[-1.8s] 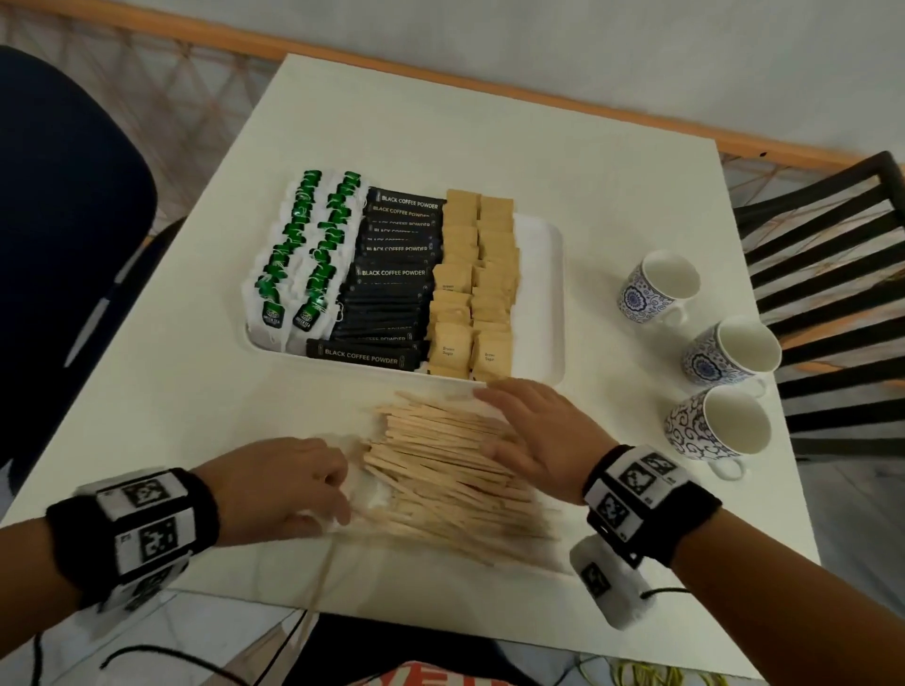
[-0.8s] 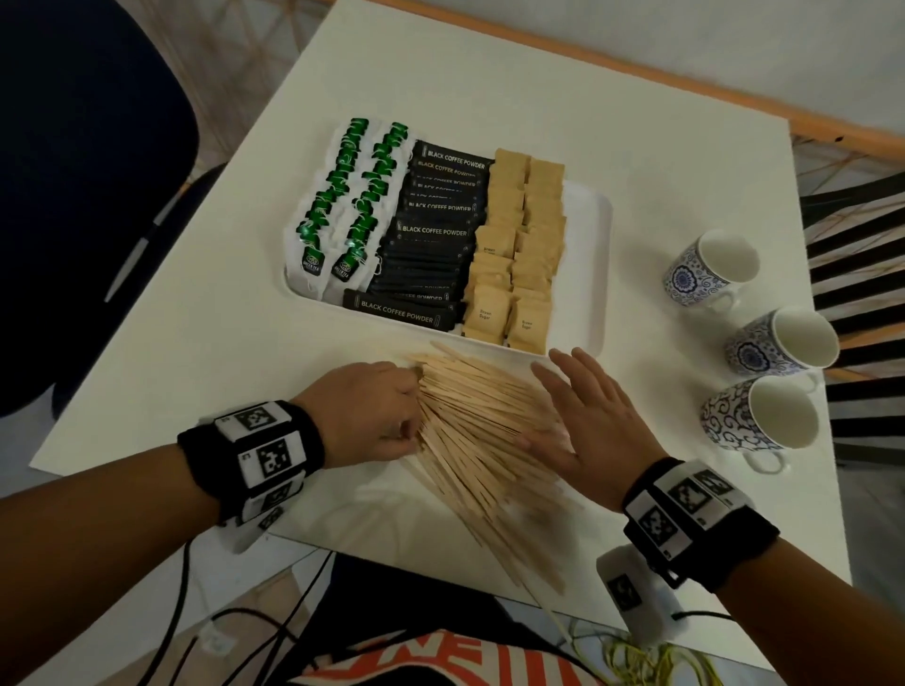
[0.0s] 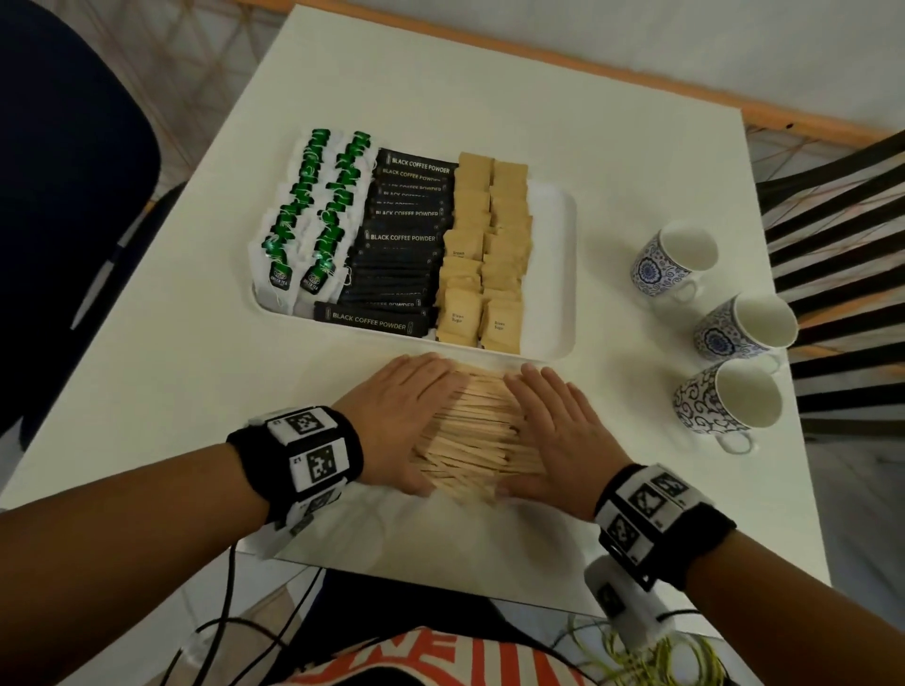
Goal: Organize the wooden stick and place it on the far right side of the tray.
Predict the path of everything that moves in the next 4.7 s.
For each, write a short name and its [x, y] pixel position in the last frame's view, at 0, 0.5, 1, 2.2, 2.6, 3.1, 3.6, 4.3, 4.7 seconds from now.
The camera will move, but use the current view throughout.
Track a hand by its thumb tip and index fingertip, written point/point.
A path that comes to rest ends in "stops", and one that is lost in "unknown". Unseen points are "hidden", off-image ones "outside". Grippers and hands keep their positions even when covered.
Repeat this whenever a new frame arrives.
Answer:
bundle of wooden stir sticks: [478, 407] [463, 389] [456, 384] [443, 373] [446, 389] [455, 388] [456, 391] [416, 317] [368, 322]
bundle of wooden stir sticks: [474, 464] [461, 442] [453, 445] [439, 441] [426, 441] stops
left hand: [439, 484]/[465, 367] [415, 465]/[426, 338] [416, 458]/[414, 351] [433, 379]/[420, 344] [431, 431]/[448, 349] [434, 400]/[445, 369] [446, 400]/[447, 378] [421, 354]/[424, 348] [408, 340]/[405, 320]
right hand: [490, 487]/[508, 383] [521, 467]/[550, 365] [494, 464]/[515, 368] [468, 381]/[480, 365] [450, 438]/[456, 356] [459, 411]/[455, 372] [459, 411]/[464, 388] [416, 234]/[396, 249] [331, 258]/[316, 267]

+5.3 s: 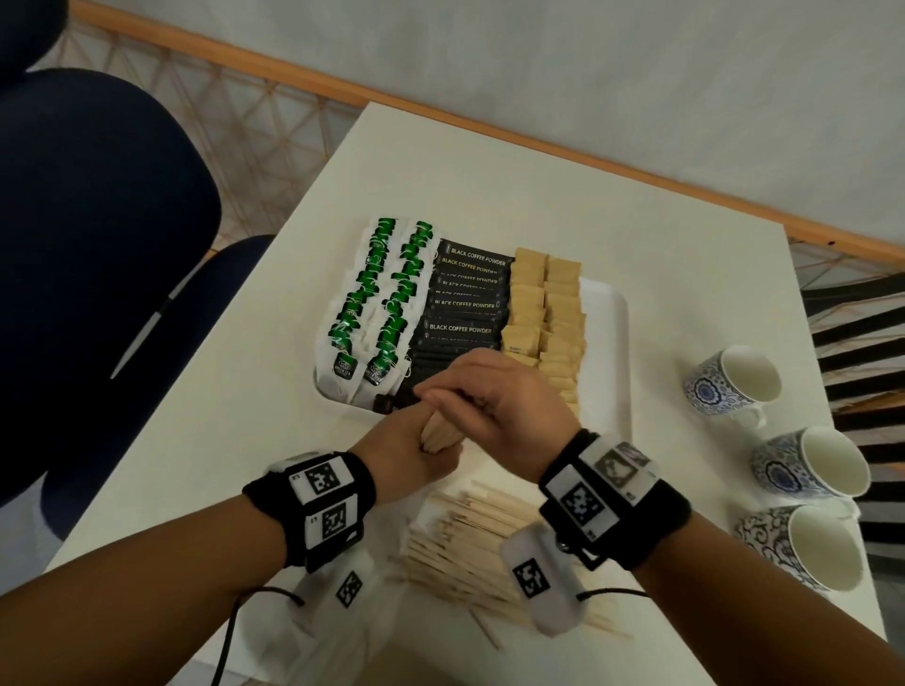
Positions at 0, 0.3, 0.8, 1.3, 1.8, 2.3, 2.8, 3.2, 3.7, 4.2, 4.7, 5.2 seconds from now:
bundle of wooden stir sticks: [441, 431] [463, 451] [476, 439] [467, 426] [457, 413] [448, 401] [474, 360] [505, 327] [608, 327] [609, 326] [608, 331] [602, 334]
left hand: [457, 443]/[461, 417] [460, 454]/[478, 390] [505, 387]/[496, 410] [482, 394]/[480, 409] [484, 426]/[492, 425] [460, 410]/[447, 323] [541, 348]/[531, 365] [567, 284]/[550, 320] [599, 287]/[587, 305] [624, 268]/[615, 296] [621, 271]/[611, 301] [612, 267]/[601, 299]
right hand: [425, 397]/[416, 382] [461, 448]/[460, 417] [461, 462]/[450, 440] [436, 423]/[406, 430] unknown

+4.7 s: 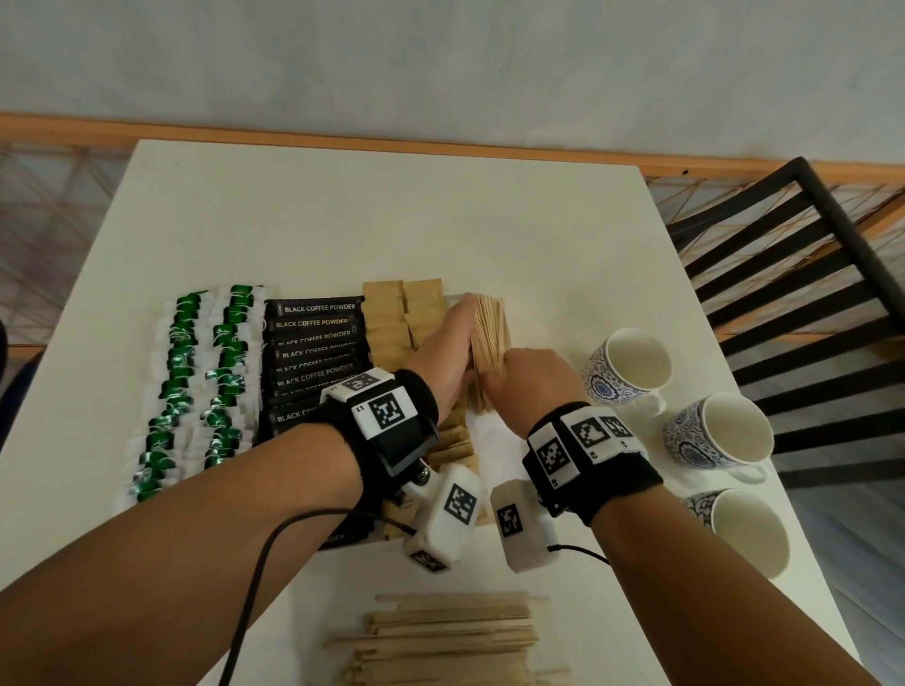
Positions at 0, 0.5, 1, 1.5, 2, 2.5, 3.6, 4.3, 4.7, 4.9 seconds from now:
bundle of wooden stir sticks: [450, 641] [450, 641] [450, 641] [450, 641] [450, 641] [450, 641] [450, 641] [431, 611] [443, 644] [441, 646]
left hand: [473, 295]/[480, 319] [462, 292]/[470, 320] [494, 348]/[492, 361] [489, 341]/[501, 346] [472, 333]/[486, 327] [402, 420]/[415, 411] [391, 598]/[397, 546] outside/[419, 585] outside/[313, 577] outside/[288, 587]
right hand: [489, 367]/[508, 384] [507, 365]/[502, 348] [510, 370]/[504, 343] [517, 368]/[508, 346] [516, 382]/[498, 357] [502, 445]/[477, 432] [477, 594]/[464, 540] outside/[422, 579] [593, 678]/[567, 596] [572, 646]/[545, 587]

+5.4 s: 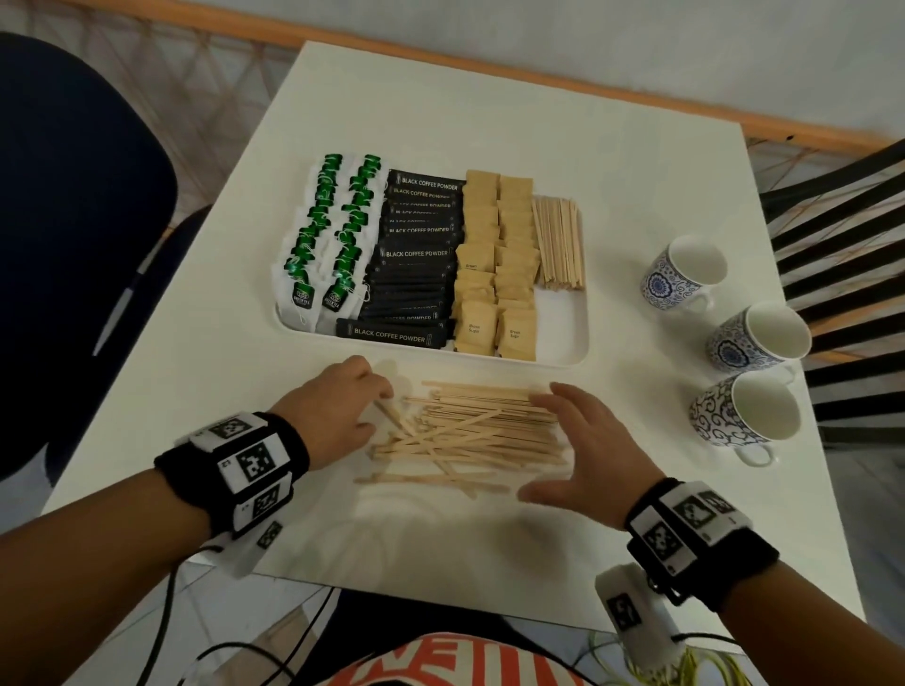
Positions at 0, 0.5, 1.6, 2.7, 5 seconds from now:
bundle of wooden stir sticks: [474, 429] [461, 422] [483, 395] [499, 357] hidden
left hand: [374, 423]/[391, 393] [425, 434]/[420, 400] [466, 402]/[462, 385] [475, 389]/[479, 378] [520, 371]/[489, 356]
right hand: [516, 496]/[528, 395] [472, 473]/[479, 374] [485, 409]/[490, 396] [501, 357]/[536, 347] [459, 376]/[455, 375]

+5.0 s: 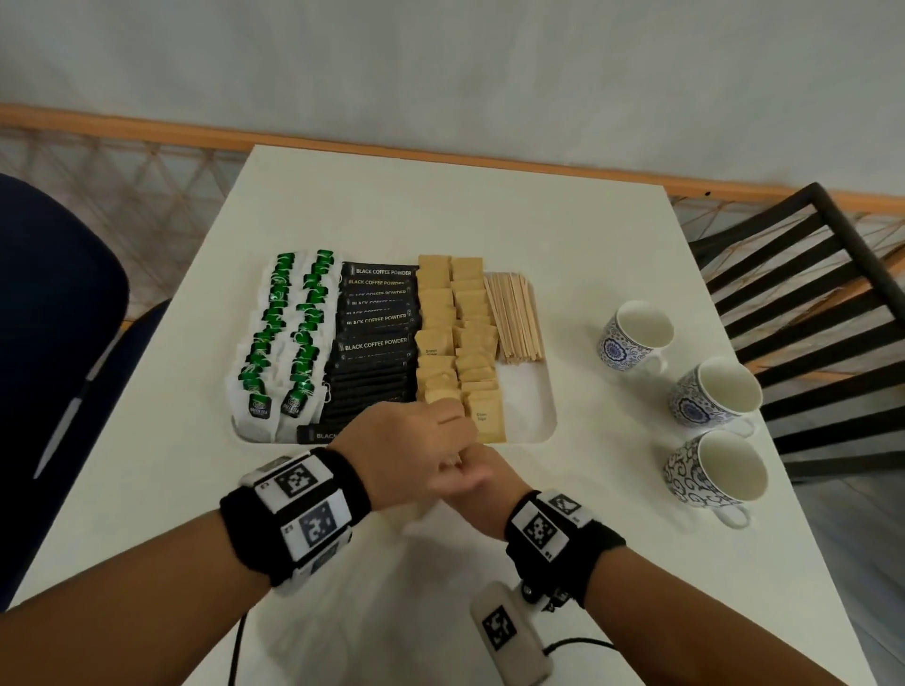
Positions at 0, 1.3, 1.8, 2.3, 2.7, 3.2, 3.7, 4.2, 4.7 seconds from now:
few wooden stir sticks: hidden hidden [579, 536] [573, 538] [568, 522] [561, 461] [571, 446] [568, 334] [538, 371]
left hand: [488, 471]/[455, 456] [550, 323]/[530, 338] [544, 319]/[518, 336] [537, 319]/[513, 334] [541, 318]/[518, 335] [539, 317]/[513, 333] [538, 316]/[515, 334] [534, 316]/[514, 332] [531, 312]/[518, 330]
right hand: [430, 471]/[426, 470] [553, 360]/[543, 354] [574, 495]/[587, 460] [573, 532]/[579, 531] [586, 538]/[591, 546] [555, 447]/[571, 443] [573, 465]/[577, 424] [558, 341]/[561, 318] [531, 361]/[535, 348]

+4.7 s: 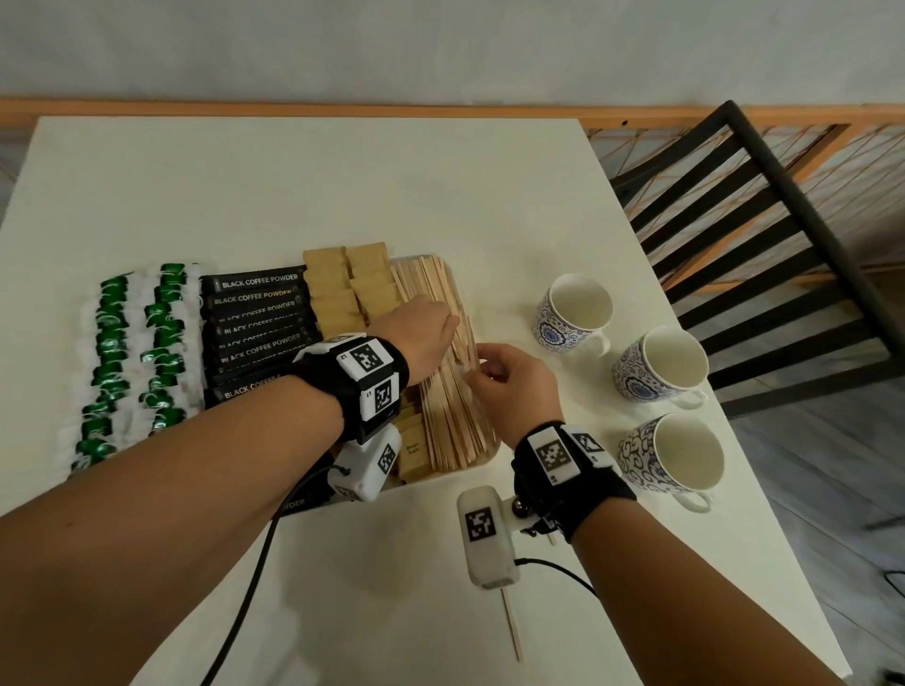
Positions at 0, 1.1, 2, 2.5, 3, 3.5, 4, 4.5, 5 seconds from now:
single wooden stir stick: [505, 594] [505, 594] [505, 594] [517, 606] [521, 625] [534, 595] [498, 339] [472, 386] hidden
single wooden stir stick: [531, 491] [531, 491] [531, 491] [548, 506] [584, 573] [548, 602] [510, 362] [481, 377] hidden
left hand: [452, 308]/[439, 335] [422, 291]/[436, 290] [461, 345]/[484, 323] [507, 534]/[513, 525] [510, 557]/[504, 546] [503, 498]/[493, 483] [405, 350]/[416, 339] [412, 354]/[406, 318] [414, 359]/[416, 337]
right hand: [461, 368]/[464, 349] [476, 366]/[474, 358] [519, 403]/[500, 381] [540, 490]/[546, 493] [576, 554]/[559, 520] [505, 527]/[499, 529] [495, 359]/[489, 348] [475, 379]/[473, 360] [476, 365]/[472, 313]

